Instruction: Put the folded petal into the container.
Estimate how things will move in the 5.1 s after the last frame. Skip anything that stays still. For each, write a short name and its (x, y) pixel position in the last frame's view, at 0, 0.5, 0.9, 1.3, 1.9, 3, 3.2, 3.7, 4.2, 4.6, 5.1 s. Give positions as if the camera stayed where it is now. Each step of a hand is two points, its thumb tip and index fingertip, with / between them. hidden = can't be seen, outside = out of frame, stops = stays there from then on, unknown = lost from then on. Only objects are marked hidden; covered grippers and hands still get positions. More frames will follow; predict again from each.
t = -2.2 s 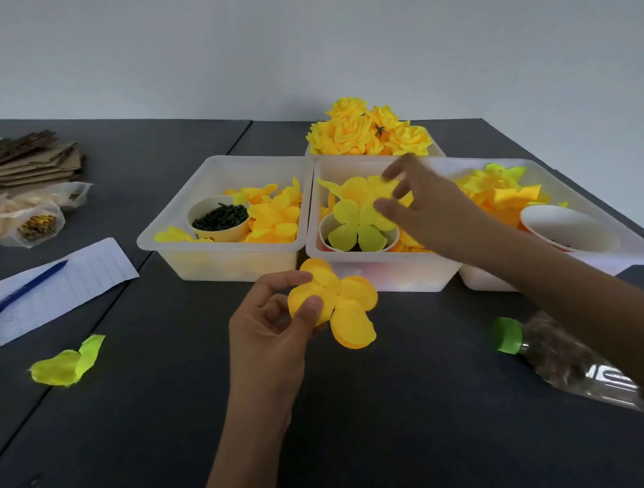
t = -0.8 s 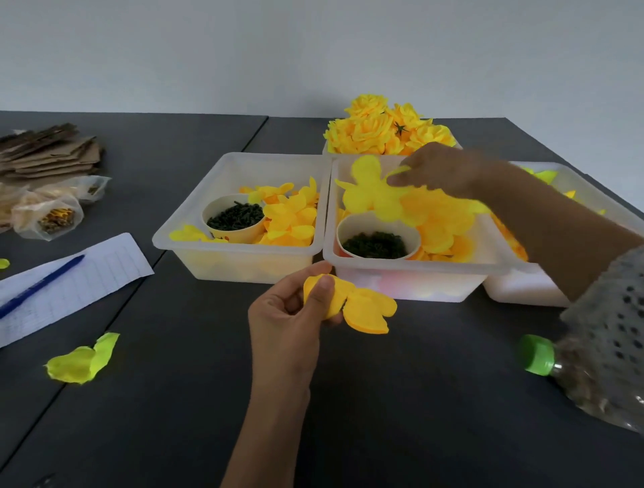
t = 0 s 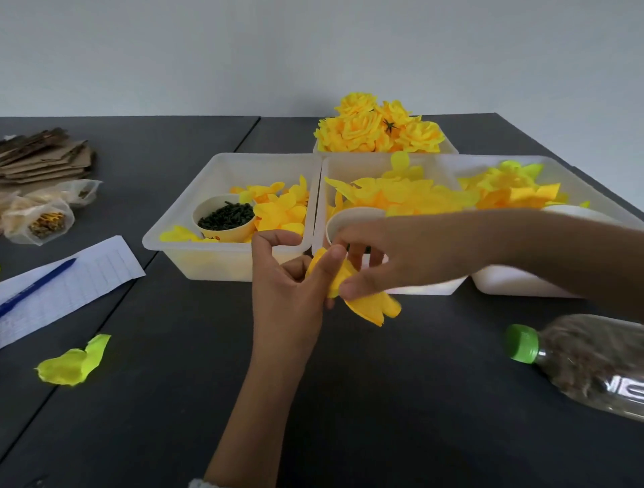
stack of round yellow four-lobed petals: (354, 288) (408, 268) (500, 311) (441, 304) (436, 309) (328, 246) (369, 258) (269, 127) (365, 153) (367, 98) (391, 213)
pale yellow four-lobed petal: hidden (354, 280) (365, 175) hidden hidden hidden hidden hidden hidden hidden hidden
pale yellow four-lobed petal: hidden hidden hidden hidden hidden (393, 269) (405, 290) (435, 179) (406, 157) (405, 162) (405, 162)
left hand: (341, 246)/(303, 237) (363, 222)/(332, 229) (345, 136)/(336, 143) (336, 172)/(329, 163) (449, 297)/(441, 263) (309, 245)/(340, 254) (407, 277)/(391, 274) (282, 119)/(282, 148) (380, 165)/(357, 160) (351, 109)/(368, 109) (377, 218)/(390, 217)
right hand: (332, 290)/(333, 270) (430, 254)/(433, 264) (535, 269)/(502, 308) (484, 313)/(456, 310) (452, 280)/(415, 294) (402, 259)/(408, 285) (394, 254)/(395, 282) (437, 161)/(437, 195) (416, 146)/(432, 171) (425, 116)/(424, 146) (413, 210)/(403, 244)

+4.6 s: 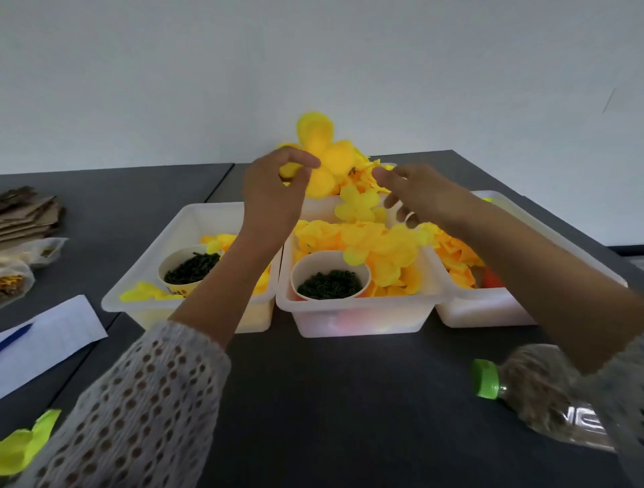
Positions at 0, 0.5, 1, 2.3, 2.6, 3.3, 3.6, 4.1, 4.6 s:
stack of round yellow four-lobed petals: (317, 157) (346, 261) (362, 315) (369, 346) (360, 372) (366, 390) (364, 390) (363, 379) (337, 422)
left hand: (304, 167)/(319, 166) (334, 266)/(345, 265) (361, 320)/(364, 310) (376, 362)/(381, 349) (369, 377)/(372, 366) (371, 375)/(377, 382) (369, 373)/(380, 382) (366, 374)/(376, 382) (351, 390)/(348, 398)
right hand: (372, 169)/(377, 193) (364, 258)/(360, 290) (374, 334)/(371, 343) (376, 349)/(364, 364) (367, 382)/(357, 376) (361, 384)/(367, 396) (365, 386)/(362, 392) (357, 383)/(364, 396) (326, 400)/(346, 409)

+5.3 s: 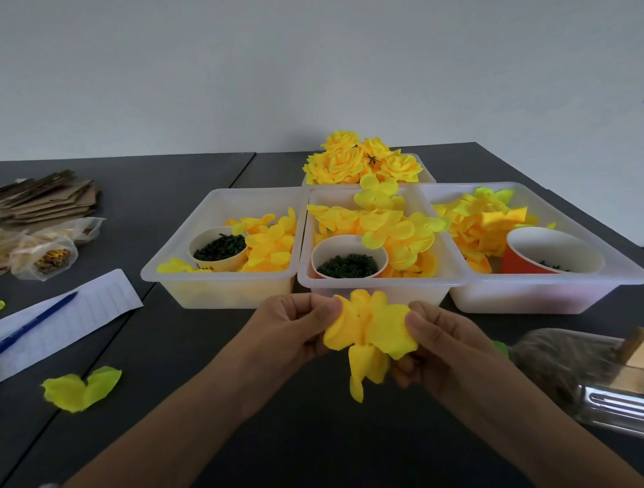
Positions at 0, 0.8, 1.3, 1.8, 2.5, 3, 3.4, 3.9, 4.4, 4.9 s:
stack of round yellow four-lobed petals: (347, 327) (332, 347) (339, 352) (342, 342) (333, 140) (337, 144) (341, 148) (340, 234) (360, 244) (378, 263)
pale yellow four-lobed petal: (380, 337) (396, 365) (383, 362) (385, 303) (418, 247) (418, 260) (418, 260) hidden hidden hidden
pale yellow four-lobed petal: hidden hidden hidden (352, 338) (345, 145) hidden hidden hidden hidden hidden
left hand: (337, 304)/(350, 313) (337, 321)/(348, 339) (375, 324)/(355, 346) (354, 291)/(342, 325) (332, 130)/(322, 129) (364, 184)/(335, 177) (334, 145)/(334, 133) (345, 220)/(336, 196) (354, 235)/(357, 217) (377, 259)/(383, 250)
right hand: (405, 317)/(398, 343) (410, 339)/(394, 329) (386, 319)/(392, 342) (401, 274)/(394, 307) (412, 232)/(424, 236) (397, 236)/(413, 216) (400, 162)/(394, 188) (364, 242)/(362, 253) (365, 256)/(364, 273) (371, 255)/(375, 277)

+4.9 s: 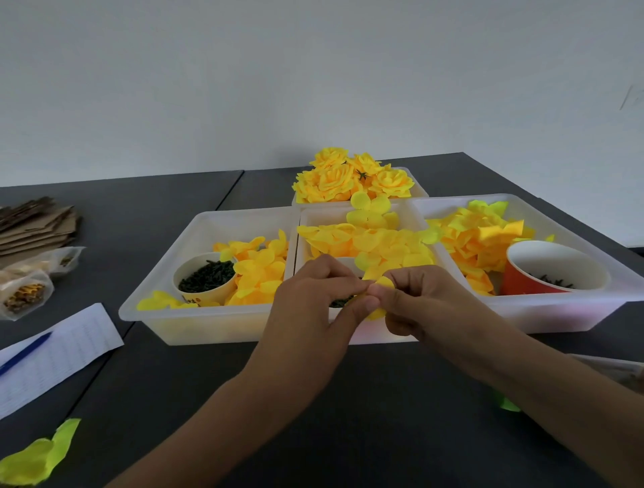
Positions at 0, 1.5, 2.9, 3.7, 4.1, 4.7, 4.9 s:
stack of round yellow four-lobed petals: (378, 296) (433, 313) (411, 245) (366, 212) (387, 213) (424, 214) (428, 213)
left hand: (377, 292)/(383, 281) (384, 193)/(388, 200) (317, 230)/(332, 229) (315, 228)/(320, 218) unknown
right hand: (371, 289)/(376, 311) (449, 324)/(433, 334) (415, 250)/(417, 253) (372, 181)/(394, 217) (384, 125)/(386, 159) (431, 217)/(430, 229) (433, 219)/(443, 240)

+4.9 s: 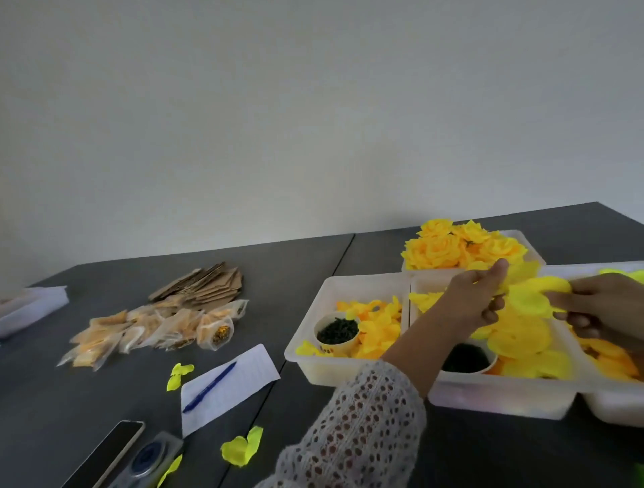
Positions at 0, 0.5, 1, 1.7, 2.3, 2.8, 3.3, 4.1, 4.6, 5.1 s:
stack of round yellow four-lobed petals: (533, 295) (502, 309) (510, 297) (544, 244) hidden hidden hidden hidden hidden hidden
pale yellow four-lobed petal: hidden hidden hidden (432, 260) (445, 281) hidden hidden hidden hidden hidden
stack of pointed orange-yellow petals: hidden hidden hidden hidden hidden hidden hidden hidden (636, 475) (620, 487)
right hand: (538, 301)/(553, 320) (514, 303)/(538, 323) (502, 294)/(522, 316) (562, 219)/(566, 246) (537, 250)/(549, 256) outside unknown

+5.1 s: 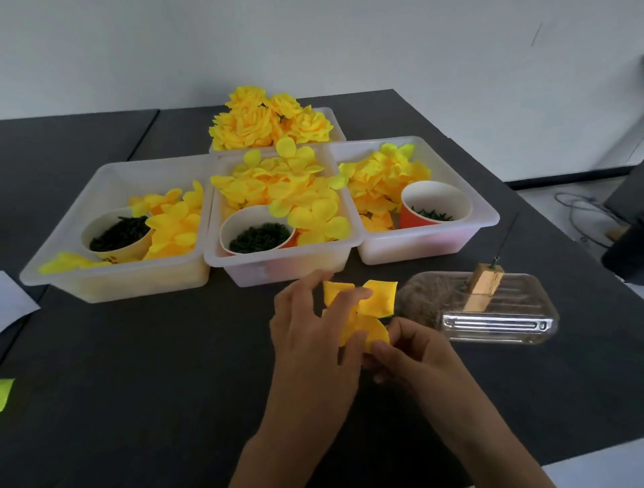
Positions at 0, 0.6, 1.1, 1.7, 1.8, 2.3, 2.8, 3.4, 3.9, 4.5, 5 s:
stack of pointed orange-yellow petals: (359, 312) (354, 346) (364, 347) (327, 357) (307, 344) (314, 343) (324, 343) (332, 344) (339, 330) (338, 358) (249, 339)
pointed yellow four-lobed petal: hidden hidden hidden (351, 366) (363, 346) (345, 384) (346, 400) (349, 402) (363, 381) (363, 405) (376, 367)
left hand: (366, 331)/(371, 285) (345, 356)/(356, 323) (353, 356)/(366, 332) (300, 343)/(314, 339) (278, 339)/(292, 330) (292, 345)/(300, 343) (325, 358)/(327, 349) (328, 358)/(335, 346) (341, 365)/(341, 335) (323, 360)/(339, 371) (217, 338)/(226, 342)
right hand: (371, 346)/(370, 356) (354, 354)/(338, 361) (355, 354)/(346, 366) (353, 356)/(354, 374) (376, 344)/(382, 371) (349, 346)/(340, 337) (323, 347)/(318, 365) (329, 347)/(328, 363) (341, 342)/(336, 345) (322, 371)/(339, 382) (392, 328)/(402, 330)

